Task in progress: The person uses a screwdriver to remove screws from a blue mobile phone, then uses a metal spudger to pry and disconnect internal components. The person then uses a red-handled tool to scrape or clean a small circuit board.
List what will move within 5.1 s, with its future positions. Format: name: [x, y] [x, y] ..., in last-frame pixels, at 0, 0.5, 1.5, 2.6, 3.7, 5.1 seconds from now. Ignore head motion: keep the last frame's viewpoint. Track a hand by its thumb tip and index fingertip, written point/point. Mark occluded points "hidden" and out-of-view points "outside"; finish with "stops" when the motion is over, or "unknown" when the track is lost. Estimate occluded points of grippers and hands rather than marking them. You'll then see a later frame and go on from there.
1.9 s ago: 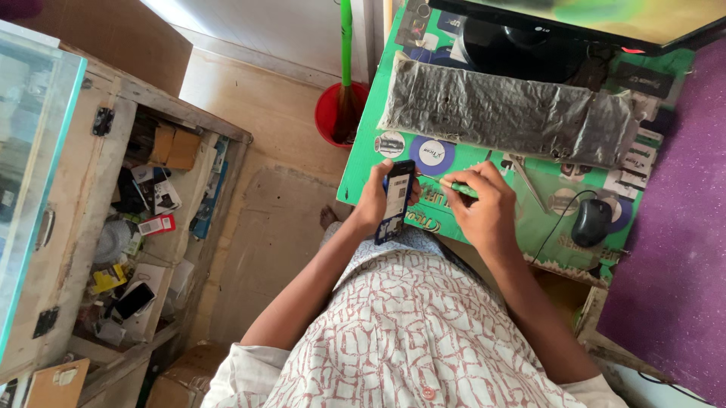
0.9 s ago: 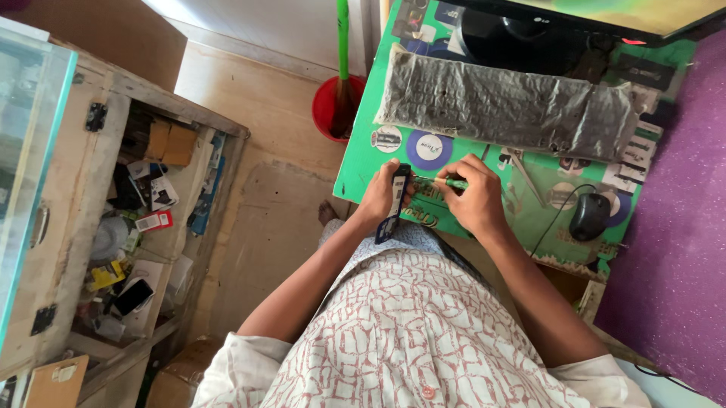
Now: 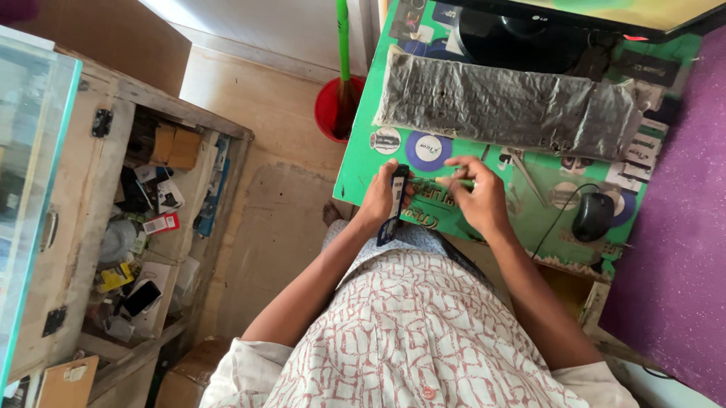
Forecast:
blue mobile phone: [394, 204] [394, 193] [393, 186] [389, 195] stops
green and yellow screwdriver: [453, 181] [456, 177] [481, 177] [425, 183] [431, 180] [443, 180]
black plastic phone cover piece: [402, 170] [402, 160] [394, 150] [393, 161] [391, 163] hidden
left hand: [390, 160]/[409, 176] [391, 149]/[413, 167] [377, 139]/[416, 152] [377, 150]/[416, 152] [379, 153]/[408, 160] [392, 155]/[415, 165]
right hand: [442, 177]/[447, 160] [445, 180]/[456, 155] [468, 177]/[476, 171] [414, 186]/[418, 173] [416, 180]/[421, 172] [433, 174]/[433, 160]

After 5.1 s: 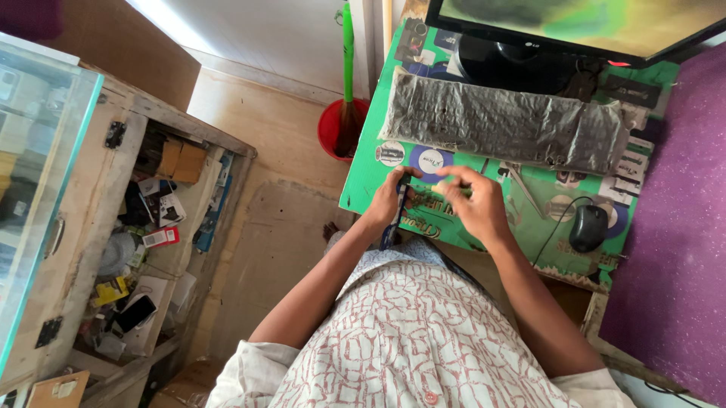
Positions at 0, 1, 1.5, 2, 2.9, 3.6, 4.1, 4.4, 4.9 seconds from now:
blue mobile phone: [396, 210] [395, 208] [396, 207] [397, 205] [396, 198] [412, 222] [416, 229] stops
green and yellow screwdriver: [447, 192] [447, 189] [449, 189] [451, 187] [489, 187] [494, 190] stops
black plastic phone cover piece: hidden hidden hidden hidden [395, 166] [420, 178] [426, 188] [432, 192] [466, 180]
left hand: [398, 168]/[420, 178] [395, 166]/[418, 177] [396, 166]/[419, 175] [399, 163]/[421, 171] [378, 152]/[416, 160] [392, 150]/[460, 175] [395, 163]/[444, 195] [409, 182]/[433, 207] [403, 180]/[453, 190]
right hand: [438, 185]/[437, 172] [434, 187]/[442, 172] [438, 191]/[444, 178] [442, 193]/[449, 182] [488, 191]/[494, 177] [501, 165]/[506, 146] [423, 199]/[422, 177] [425, 195]/[430, 179] [453, 171]/[449, 174]

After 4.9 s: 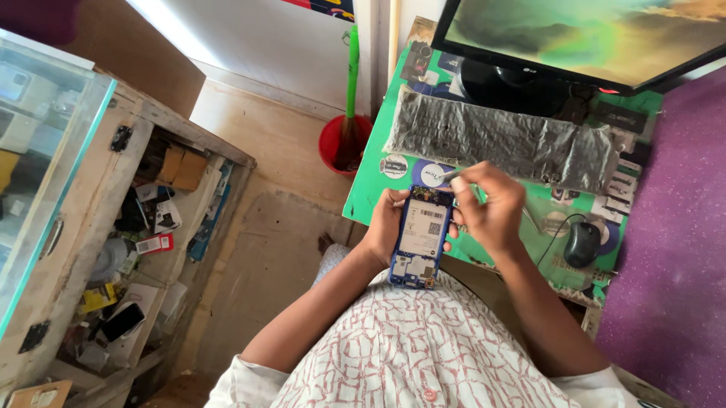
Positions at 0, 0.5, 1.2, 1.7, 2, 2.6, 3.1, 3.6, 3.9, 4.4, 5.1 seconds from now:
blue mobile phone: [421, 237] [409, 239] [416, 235] [421, 231] [423, 229] [422, 217] [424, 221] [418, 218] [418, 220] [420, 223] [422, 227]
left hand: [407, 189]/[455, 199] [391, 188]/[454, 193] [394, 184]/[452, 184] [396, 183]/[455, 182] [399, 179]/[459, 180] [397, 171]/[457, 165] [413, 180]/[447, 190] [412, 190]/[447, 168] [415, 191]/[443, 184] [402, 183]/[432, 186] [425, 201]/[455, 190]
right hand: [456, 181]/[452, 184] [457, 186]/[459, 174] [581, 365]/[553, 388] outside [580, 406]/[552, 391] [492, 320]/[490, 291] [436, 190]/[443, 184] [429, 190]/[437, 185] [432, 196]/[442, 189] [430, 192]/[433, 186] [512, 190]/[520, 182]

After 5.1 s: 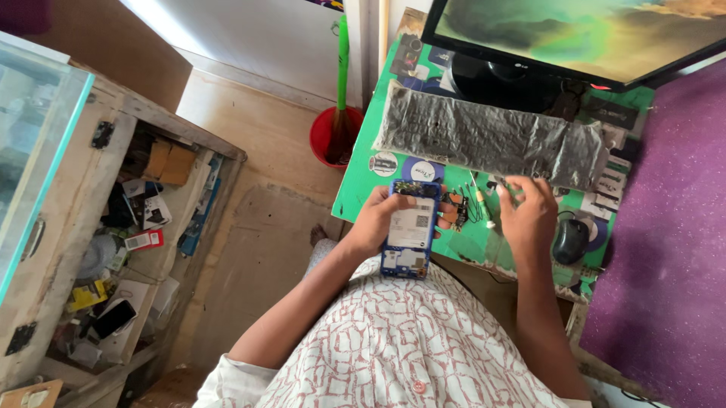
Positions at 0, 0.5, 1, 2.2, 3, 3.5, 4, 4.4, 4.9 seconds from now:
blue mobile phone: [410, 229] [414, 228] [416, 231] [408, 248] [409, 250] [413, 249] [416, 248] [419, 244] [419, 237]
metal spudger: [509, 195] [505, 192] [504, 196] [492, 200] [462, 180] [470, 178] [469, 173] [484, 169] [497, 181]
left hand: [412, 202]/[442, 191] [416, 199]/[448, 191] [417, 206]/[455, 196] [418, 226]/[447, 222] [422, 226]/[451, 226] [426, 223]/[448, 228] [430, 224]/[452, 227] [431, 218]/[455, 219] [427, 208]/[458, 191]
right hand: [501, 189]/[509, 180] [510, 202]/[514, 201] [502, 209]/[512, 210] [476, 188]/[475, 179] [457, 173]/[454, 170] [457, 177]/[456, 176] [457, 171]/[454, 170] [467, 165]/[461, 164] [480, 179]/[466, 171]

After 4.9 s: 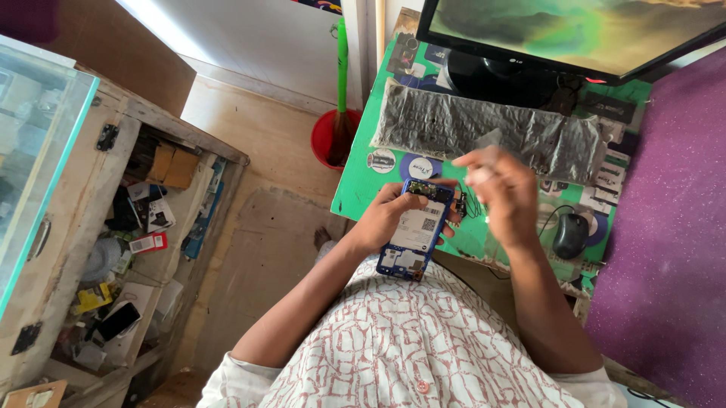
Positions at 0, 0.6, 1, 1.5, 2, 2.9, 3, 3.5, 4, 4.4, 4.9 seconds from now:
blue mobile phone: [415, 230] [417, 222] [414, 225] [406, 224] [401, 225] [405, 225] [405, 226] [403, 225] stops
metal spudger: [481, 159] [447, 199] [440, 196] [436, 187] [433, 175] [428, 198] [427, 204] [428, 215] [438, 202] [439, 206] [453, 209]
left hand: [423, 201]/[453, 183] [421, 196]/[444, 159] [424, 200]/[441, 157] [415, 200]/[433, 155] [410, 200]/[424, 161] [414, 199]/[431, 154] [410, 195]/[431, 154] [413, 194]/[434, 153] [390, 185]/[403, 182] [392, 196]/[398, 187] [399, 191]/[433, 172]
right hand: [474, 170]/[460, 163] [435, 191]/[439, 186] [427, 191]/[429, 176] [422, 190]/[425, 176] [420, 188]/[416, 171] [415, 186]/[424, 180] [416, 186]/[425, 182] [416, 184]/[427, 181] [414, 182]/[420, 179] [413, 193]/[415, 188] [434, 197]/[433, 196]

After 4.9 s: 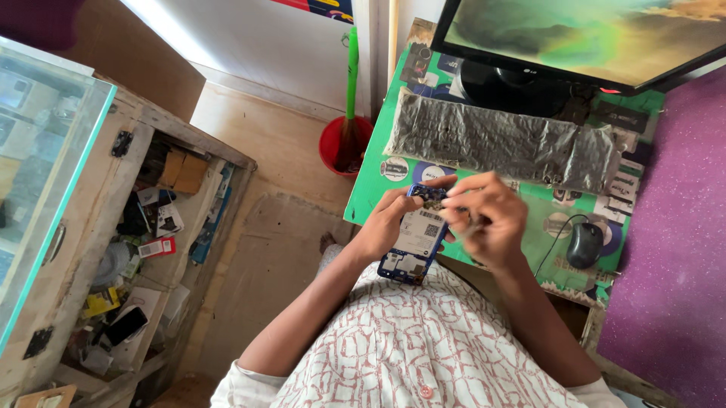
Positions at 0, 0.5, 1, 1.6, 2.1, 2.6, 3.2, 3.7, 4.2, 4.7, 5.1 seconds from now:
blue mobile phone: [416, 233] [426, 238] [425, 236] [423, 241] [427, 238] [429, 242] [431, 243] [435, 242] [438, 240] [441, 242] [444, 247]
metal spudger: [472, 220] [563, 191] [558, 186] [533, 176] [531, 202] [530, 211] [529, 208] [536, 205] [538, 206] [541, 214] [543, 208]
left hand: [417, 201]/[451, 182] [417, 215]/[466, 175] [418, 207]/[469, 172] [409, 194]/[469, 176] [409, 195]/[469, 179] [413, 196]/[471, 190] [417, 195]/[475, 191] [423, 196]/[478, 191] [427, 194]/[482, 195] stops
right hand: [453, 207]/[451, 206] [593, 167]/[533, 176] [526, 190]/[524, 184] [512, 184]/[514, 165] [507, 203]/[511, 197] [498, 207]/[503, 205] [501, 203]/[503, 203] [503, 201]/[508, 202] [505, 201]/[511, 202] [508, 209]/[512, 208] [512, 203]/[517, 204]

